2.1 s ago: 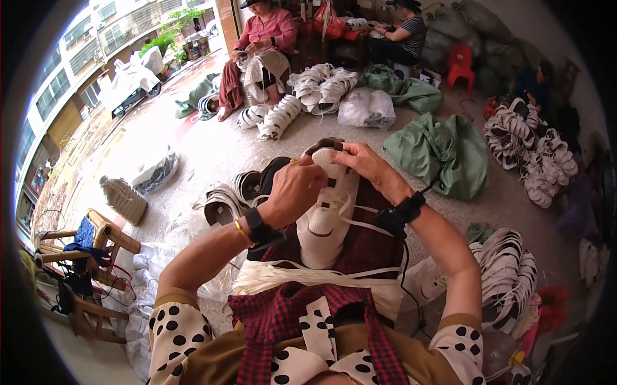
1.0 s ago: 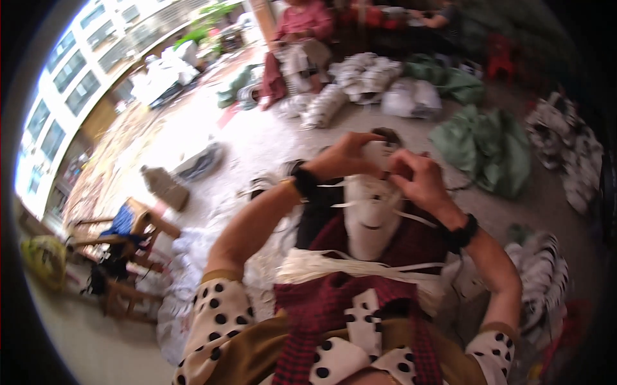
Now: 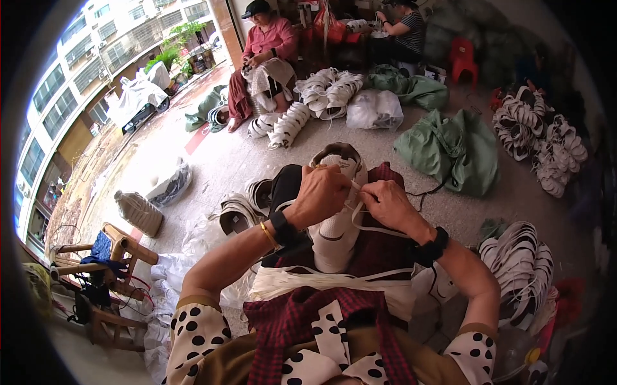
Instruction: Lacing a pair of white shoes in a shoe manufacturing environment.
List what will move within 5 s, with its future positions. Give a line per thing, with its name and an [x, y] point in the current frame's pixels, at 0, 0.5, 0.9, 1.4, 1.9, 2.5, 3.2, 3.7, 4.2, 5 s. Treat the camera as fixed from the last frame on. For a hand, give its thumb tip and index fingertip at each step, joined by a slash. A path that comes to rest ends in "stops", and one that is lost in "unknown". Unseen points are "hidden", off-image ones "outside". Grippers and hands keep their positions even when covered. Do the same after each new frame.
white shoelace: [357, 212] [356, 204] [320, 194] [328, 197] [333, 202] [339, 204] [338, 207] [338, 207] [341, 206] [325, 201]
left hand: [345, 191]/[347, 188] [338, 192]/[344, 191] [247, 170]/[250, 168] [321, 161]/[324, 147] [346, 172]/[343, 167] [336, 191]/[343, 173] [334, 190]/[343, 170] [334, 191]/[342, 165] [334, 189]/[337, 155] [279, 154]/[279, 162]
right hand: [359, 196]/[362, 195] [359, 186]/[358, 169] [349, 159]/[344, 159] [353, 164]/[350, 170] [365, 187]/[365, 187] [359, 192]/[362, 191] [357, 190]/[358, 187] [352, 189]/[357, 185] [352, 189]/[357, 185] [355, 187]/[356, 177]

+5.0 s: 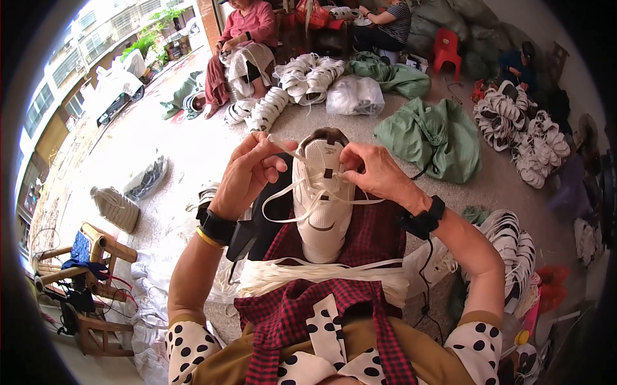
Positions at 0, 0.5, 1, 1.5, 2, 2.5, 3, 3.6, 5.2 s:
white shoelace: [314, 189] [306, 182] [301, 179] [340, 172] [322, 183] [324, 182] [322, 179] [319, 184] [315, 187]
left hand: [265, 140]/[266, 148] [226, 150]/[226, 152] [205, 146]/[201, 139] [312, 166]/[306, 151] [305, 163]/[299, 145] [296, 169]/[287, 176] [286, 169]/[286, 155] [304, 161]/[310, 154] [307, 161]/[309, 161]
right hand: [345, 174]/[345, 164] [343, 177]/[347, 169] [344, 165]/[346, 161] [451, 150]/[452, 150] [349, 185]/[344, 177] [342, 158]/[341, 156] [349, 167]/[348, 160] [333, 167]/[334, 159] [317, 163]/[318, 159]

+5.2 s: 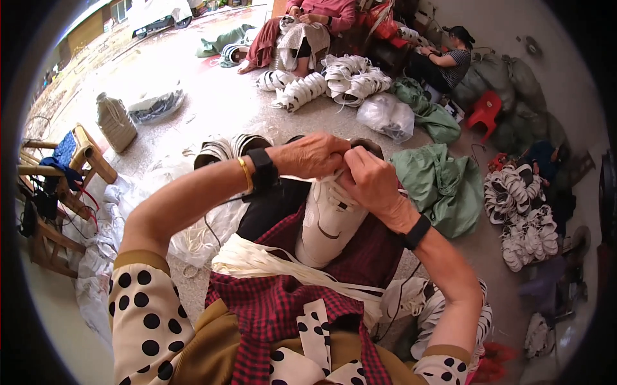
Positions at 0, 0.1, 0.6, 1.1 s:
left hand: [340, 162]/[340, 162] [338, 165]/[335, 163] [343, 175]/[336, 176] [347, 171]/[332, 175]
right hand: [349, 168]/[351, 164] [354, 171]/[355, 164] [384, 181]/[389, 176] [368, 194]/[370, 200]

